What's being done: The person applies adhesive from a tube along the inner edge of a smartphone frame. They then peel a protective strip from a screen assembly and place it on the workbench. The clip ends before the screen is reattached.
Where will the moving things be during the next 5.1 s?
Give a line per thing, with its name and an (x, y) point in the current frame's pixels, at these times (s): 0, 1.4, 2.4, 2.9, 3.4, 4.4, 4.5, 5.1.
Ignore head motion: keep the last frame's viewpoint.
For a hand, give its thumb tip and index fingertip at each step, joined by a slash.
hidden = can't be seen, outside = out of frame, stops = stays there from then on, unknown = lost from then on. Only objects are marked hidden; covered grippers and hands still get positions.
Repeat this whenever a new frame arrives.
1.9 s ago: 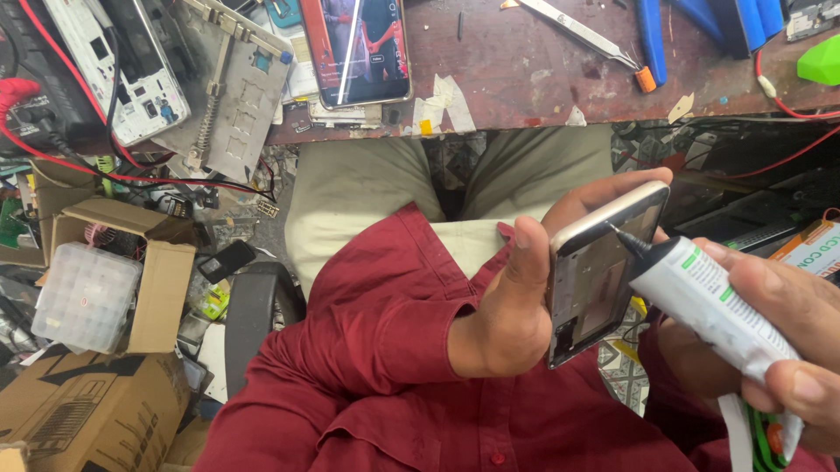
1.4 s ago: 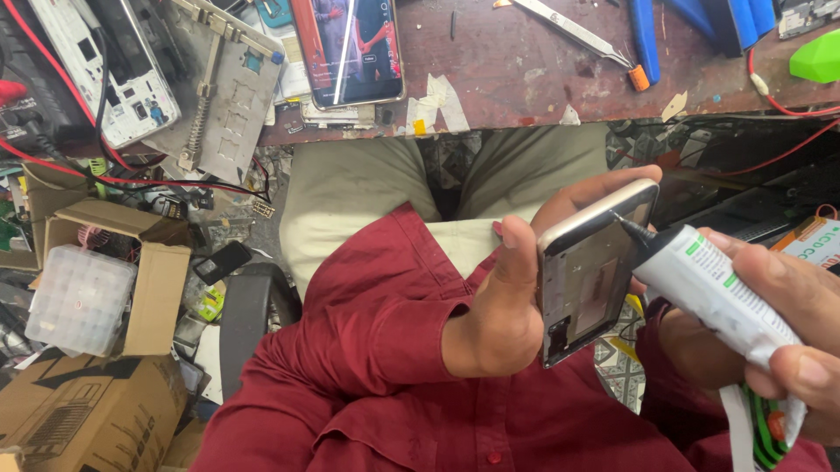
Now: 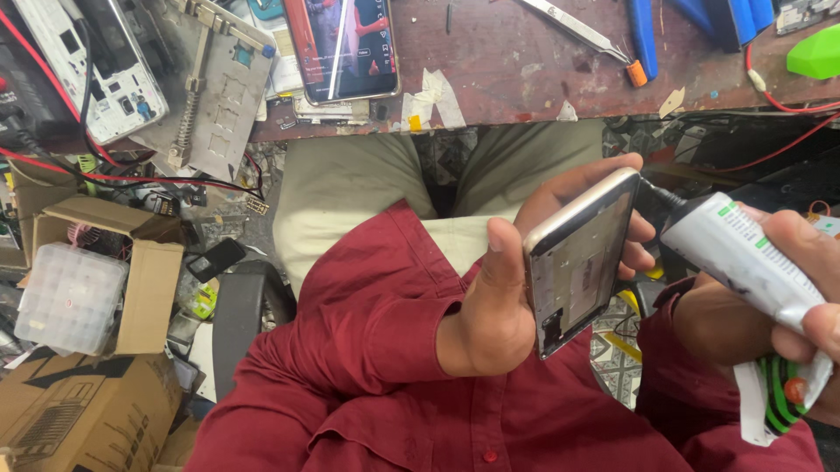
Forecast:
gold-edged smartphone frame: (580, 262) (572, 253) (561, 244) (552, 236) (541, 231) (514, 218) (512, 216) (496, 204)
white adhesive tube with black nozzle: (745, 260) (737, 263) (748, 270) (746, 274) (742, 278) (740, 280) (739, 278) (728, 272)
left hand: (481, 221)/(616, 177) (472, 217)/(602, 175) (458, 217)/(591, 167) (445, 209)/(578, 161) (431, 210)/(566, 158) (383, 196)/(540, 138) (378, 193)/(538, 137) (361, 184)/(526, 127)
right hand: (778, 301)/(729, 238) (769, 260)/(727, 256) (778, 269)/(746, 274) (761, 271)/(730, 277) (775, 285)/(741, 266) (772, 293)/(744, 259) (768, 297)/(737, 264) (783, 308)/(755, 265)

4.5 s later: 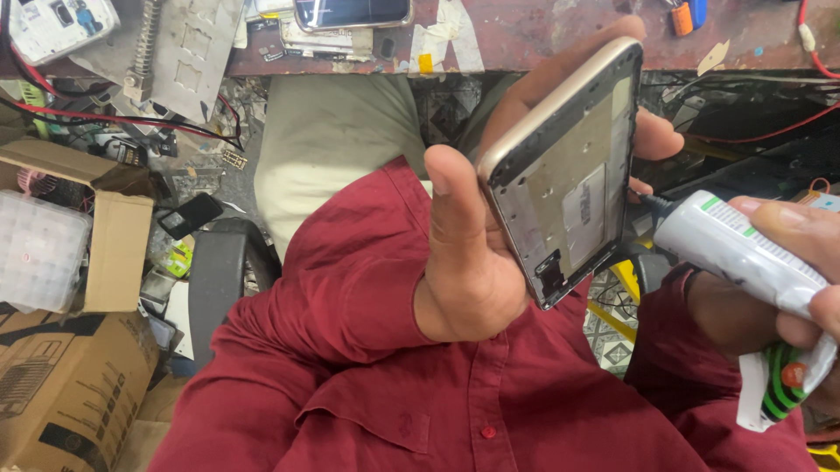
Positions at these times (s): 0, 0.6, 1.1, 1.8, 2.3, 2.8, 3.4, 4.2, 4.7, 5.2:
gold-edged smartphone frame: (563, 176) (544, 160) (525, 146) (504, 136) (486, 132) (471, 129) (462, 131) stops
white adhesive tube with black nozzle: (740, 253) (737, 248) (729, 245) (712, 244) (706, 245) (707, 249) (704, 257) (693, 274) (691, 287) (671, 305)
left hand: (403, 138)/(594, 79) (378, 127)/(583, 65) (352, 125)/(560, 56) (312, 134)/(521, 73) (283, 142)/(497, 30) (253, 150)/(484, 75) (243, 152)/(480, 45) (258, 141)/(484, 31) (260, 134)/(482, 14) (261, 132)/(485, 20)
right hand: (768, 273)/(740, 239) (790, 286)/(766, 241) (807, 273)/(752, 212) (777, 254)/(802, 243) (741, 227)/(755, 203) (752, 271)/(806, 271) (794, 264)/(731, 214) (801, 274)/(724, 226) (778, 289)/(708, 240) (748, 310)/(693, 260)

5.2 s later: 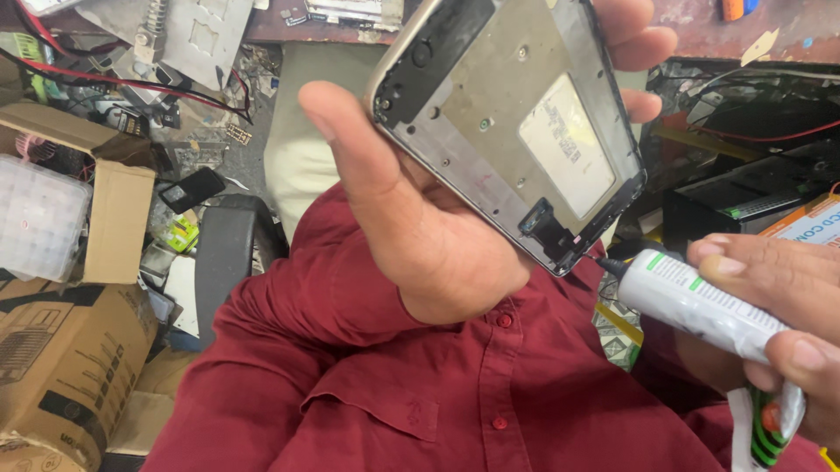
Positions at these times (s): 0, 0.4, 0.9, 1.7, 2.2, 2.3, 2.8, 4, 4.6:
gold-edged smartphone frame: (512, 113) (511, 110) (518, 112) (566, 124) (588, 134) (592, 138) (617, 159) (652, 183) (665, 196)
white adhesive tube with black nozzle: (705, 305) (695, 313) (689, 321) (691, 323) (694, 320) (694, 320) (699, 313) (708, 311) (713, 306)
left hand: (291, 98)/outside (301, 97)/outside (312, 100)/(567, 3) (387, 59)/(629, 18) (436, 52)/(658, 41) (445, 55)/(661, 50) (487, 75)/(680, 92) (550, 99)/(692, 124) (570, 114)/(695, 133)
right hand: (791, 315)/(732, 259) (786, 326)/(718, 271) (768, 336)/(706, 276) (751, 360)/(711, 255) (776, 327)/(717, 280) (777, 325)/(719, 279) (735, 325)/(691, 243) (739, 331)/(718, 258) (735, 289)/(709, 253)

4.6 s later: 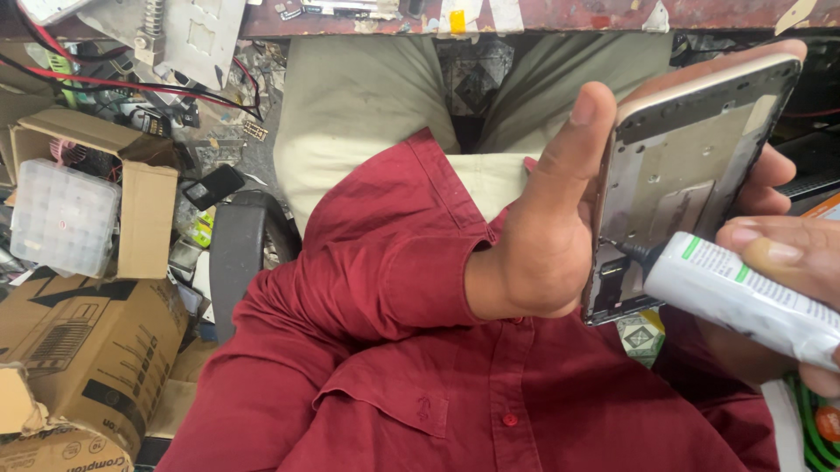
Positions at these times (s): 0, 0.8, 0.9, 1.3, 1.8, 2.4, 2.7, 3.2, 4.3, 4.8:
gold-edged smartphone frame: (682, 184) (695, 200) (697, 203) (699, 211) (704, 214) (704, 211) (705, 217) (709, 223) (710, 234) (707, 232)
white adhesive tube with black nozzle: (743, 298) (754, 292) (756, 291) (762, 288) (768, 283) (766, 287) (772, 271) (779, 264) hidden hidden
left hand: (575, 99)/(717, 113) (612, 106)/(735, 144) (610, 110)/(737, 142) (628, 114)/(745, 148) (632, 127)/(749, 150) (637, 122)/(748, 155) (643, 134)/(743, 154) (663, 131)/(762, 160) (670, 139)/(760, 171) (668, 141)/(758, 172)
right hand: (768, 280)/(740, 241) (777, 251)/(792, 262) (777, 249)/(790, 263) (771, 240)/(779, 270) (769, 224)/(821, 261) (787, 228)/(824, 256) (794, 214)/(814, 233) (779, 213)/(820, 238) unknown

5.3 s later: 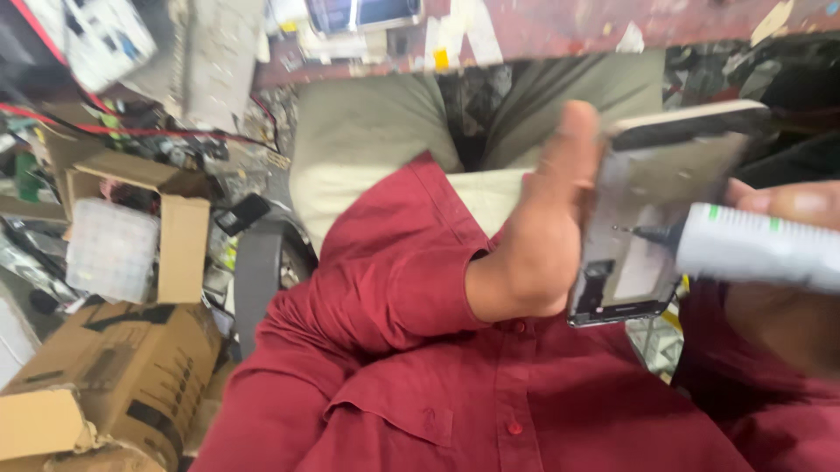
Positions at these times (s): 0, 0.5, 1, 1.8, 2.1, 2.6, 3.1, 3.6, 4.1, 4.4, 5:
gold-edged smartphone frame: (656, 216) (581, 70) outside stops
white adhesive tube with black nozzle: (766, 248) outside outside (557, 124) (666, 138) (648, 107) (641, 102) (659, 164) (662, 167) (660, 163) (646, 145)
small orange stopper with metal pins: hidden outside outside outside outside outside (826, 20) outside outside outside (784, 163)
left hand: (576, 126)/(710, 151) (473, 20)/outside (548, 46)/(557, 39) (586, 122)/(587, 64) (643, 159)/(701, 77) (623, 135)/(678, 44) (608, 125)/(686, 37) (630, 161)/(720, 100) (638, 164)/(734, 94) (628, 159)/(726, 89) (614, 148)/(709, 66)
right hand: (766, 219)/(839, 207) outside outside (756, 4)/outside outside (780, 5)/outside (839, 33)/(828, 20) (839, 178)/(839, 186) outside/(838, 202) outside/(833, 198) (754, 175)/(766, 150)

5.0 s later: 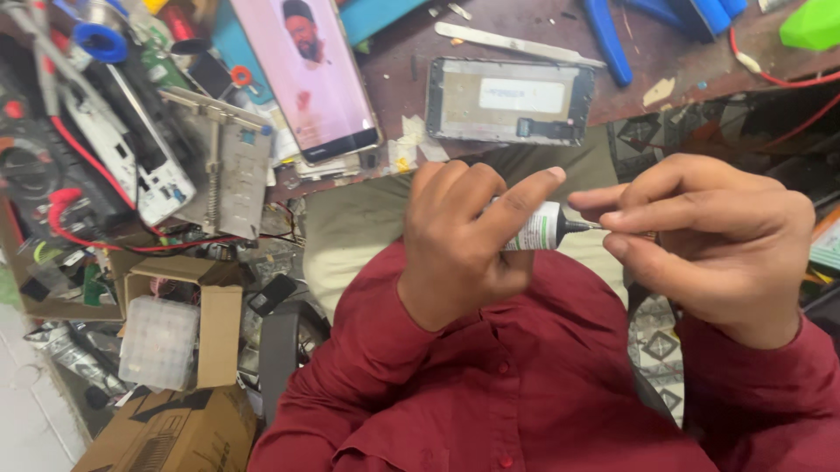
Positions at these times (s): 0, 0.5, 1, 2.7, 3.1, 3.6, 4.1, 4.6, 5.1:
white adhesive tube with black nozzle: (522, 227) (505, 201) (556, 27) outside outside hidden hidden hidden hidden
small orange stopper with metal pins: (630, 226) (573, 180) hidden hidden hidden hidden hidden hidden hidden
left hand: (523, 223)/(554, 170) (506, 214)/(531, 149) (364, 63)/outside (278, 147)/(261, 122) (265, 128)/(242, 105) (322, 156)/(261, 150) (308, 144)/(248, 145) (488, 157)/(490, 69) (490, 151)/(526, 33)
right hand: (619, 235)/(615, 218) (584, 189)/(575, 162) (602, 29)/(597, 21) outside (476, 275)/(472, 268) (468, 253)/(469, 238) (466, 253)/(468, 238) (472, 255)/(472, 239) (480, 252)/(478, 239)

